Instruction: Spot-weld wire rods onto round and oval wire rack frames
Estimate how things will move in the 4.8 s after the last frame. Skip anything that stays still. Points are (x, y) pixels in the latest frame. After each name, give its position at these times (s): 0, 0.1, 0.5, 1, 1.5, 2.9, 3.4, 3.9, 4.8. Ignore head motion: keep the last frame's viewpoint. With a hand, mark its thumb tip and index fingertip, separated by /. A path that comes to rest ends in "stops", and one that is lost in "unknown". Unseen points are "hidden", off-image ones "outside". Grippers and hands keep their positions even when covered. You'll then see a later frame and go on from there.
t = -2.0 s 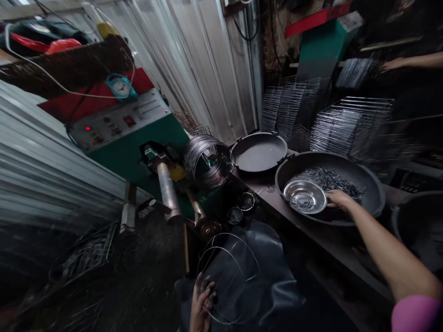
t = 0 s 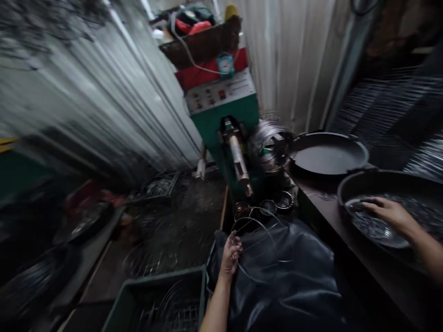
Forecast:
round wire rack with parallel bars: (260, 242) (256, 239) (261, 253) (267, 251) (261, 245) (265, 254) (264, 239) (264, 242) (268, 242)
thin wire ring: hidden hidden hidden (267, 148) (268, 180) (292, 215) (266, 221) (261, 219) (263, 226)
shiny steel bowl: (377, 222) (363, 215) stops
left hand: (238, 246)/(235, 232) (235, 243)/(231, 228) (240, 253)/(234, 236) (243, 249)/(239, 235) (238, 244)/(233, 233) (236, 236)/(237, 241) (225, 214)/(238, 217) (245, 225)/(240, 217) (259, 241)/(244, 226)

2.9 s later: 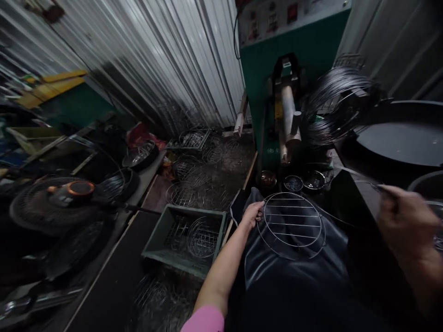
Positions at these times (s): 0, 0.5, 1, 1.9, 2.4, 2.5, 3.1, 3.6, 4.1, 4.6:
round wire rack with parallel bars: (291, 224) (294, 211) (296, 214) (306, 215) (301, 191) (299, 186) (291, 173) (290, 169) stops
thin wire ring: (344, 198) (303, 196) (299, 192) (304, 199) (302, 185) (300, 181) (292, 169) (290, 166) stops
left hand: (265, 200)/(264, 205) (259, 177)/(271, 184) (280, 192)/(275, 185) (294, 211)/(280, 193) (289, 193)/(287, 187) (288, 189)/(286, 183) (282, 177)/(279, 174) (280, 173)/(278, 171) stops

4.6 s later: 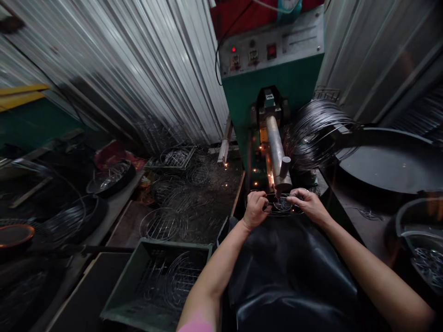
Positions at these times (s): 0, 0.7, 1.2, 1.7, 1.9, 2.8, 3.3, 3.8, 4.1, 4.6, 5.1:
thin wire ring: (280, 199) (280, 203) (284, 205) (281, 208) (279, 208) (280, 206) (280, 206) (284, 208) (281, 208) (281, 206) (277, 205)
left hand: (270, 205)/(267, 204) (305, 221)/(287, 208) (299, 225)/(287, 216) (295, 226)/(282, 219) (289, 222)/(276, 216) (284, 213)/(272, 210) (282, 210)/(271, 208) (270, 203)/(266, 204) (264, 195)/(264, 199) (262, 192)/(262, 196) (292, 242)/(274, 214)
right hand: (288, 197)/(291, 199) (310, 209)/(307, 208) (309, 221)/(306, 222) (300, 219)/(296, 218) (303, 224)/(298, 221) (302, 212)/(302, 215) (298, 208)/(299, 213) (304, 224)/(302, 222) (295, 216)/(294, 219) (289, 208)/(289, 212) (300, 237)/(301, 229)

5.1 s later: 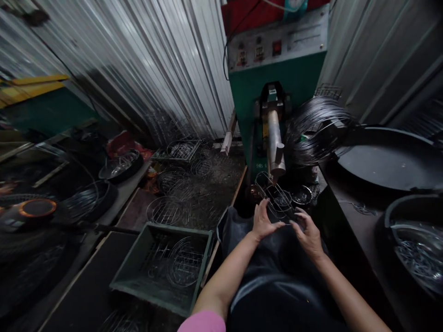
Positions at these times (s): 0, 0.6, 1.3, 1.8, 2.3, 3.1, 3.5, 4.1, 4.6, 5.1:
left hand: (285, 228)/(271, 203) (287, 229)/(277, 213) (285, 214)/(273, 200) (283, 208)/(270, 196) (275, 193)/(264, 187) (287, 221)/(274, 205) (286, 221)/(275, 208) (279, 203)/(270, 198) (274, 200)/(271, 202) (266, 191)/(267, 197)
right hand: (293, 225)/(295, 217) (292, 228)/(289, 225) (285, 202)/(282, 201) (295, 218)/(293, 211) (284, 197)/(281, 195) (295, 223)/(294, 218) (299, 222)/(295, 219) (285, 197)/(282, 199) (295, 213)/(293, 210) (288, 198)/(286, 200)

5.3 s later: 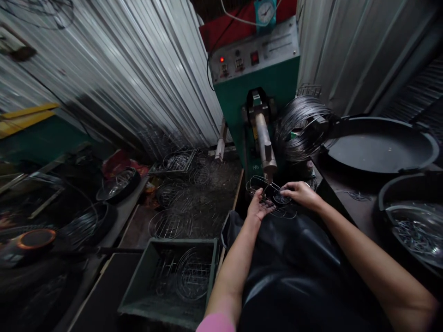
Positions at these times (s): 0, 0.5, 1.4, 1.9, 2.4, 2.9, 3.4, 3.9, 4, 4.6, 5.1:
round wire rack with parallel bars: (273, 196) (273, 200) (275, 197) (273, 196) (280, 205) (273, 201) (269, 195) (272, 196) (272, 196) (270, 195) (271, 192)
thin wire ring: (273, 195) (273, 198) (275, 196) (273, 195) (280, 204) (273, 199) (269, 193) (272, 195) (272, 194) (271, 194) (271, 191)
left hand: (260, 188)/(263, 196) (257, 189)/(262, 199) (261, 188)/(265, 197) (289, 217)/(277, 203) (275, 202)/(264, 196) (275, 202)/(263, 197) (278, 203)/(263, 196) stops
right hand: (281, 192)/(281, 194) (291, 203)/(289, 203) (293, 205)/(294, 205) (295, 210)/(293, 209) (292, 200)/(291, 201) (287, 198)/(284, 198) (285, 201)/(285, 202) (288, 199)/(287, 201) stops

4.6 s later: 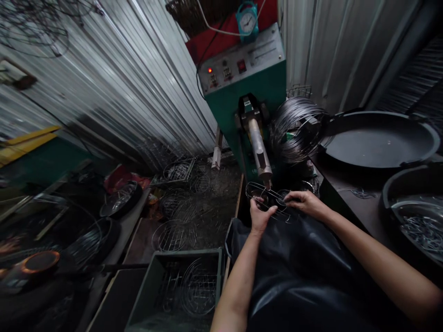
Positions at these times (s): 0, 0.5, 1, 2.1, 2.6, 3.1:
round wire rack with parallel bars: (269, 200) (269, 197) (271, 200) (266, 197) (265, 198) (262, 231)
thin wire ring: (269, 198) (269, 195) (271, 198) (266, 195) (265, 196) (261, 228)
left hand: (275, 206)/(262, 201) (277, 205)/(263, 198) (276, 205)/(263, 201) (262, 197)/(257, 201) (260, 200)/(254, 202) (233, 232)/(225, 218)
right hand: (285, 204)/(284, 204) (286, 203)/(287, 203) (287, 203)/(285, 200) (283, 191)/(275, 187) (281, 198)/(275, 192) (295, 226)/(292, 223)

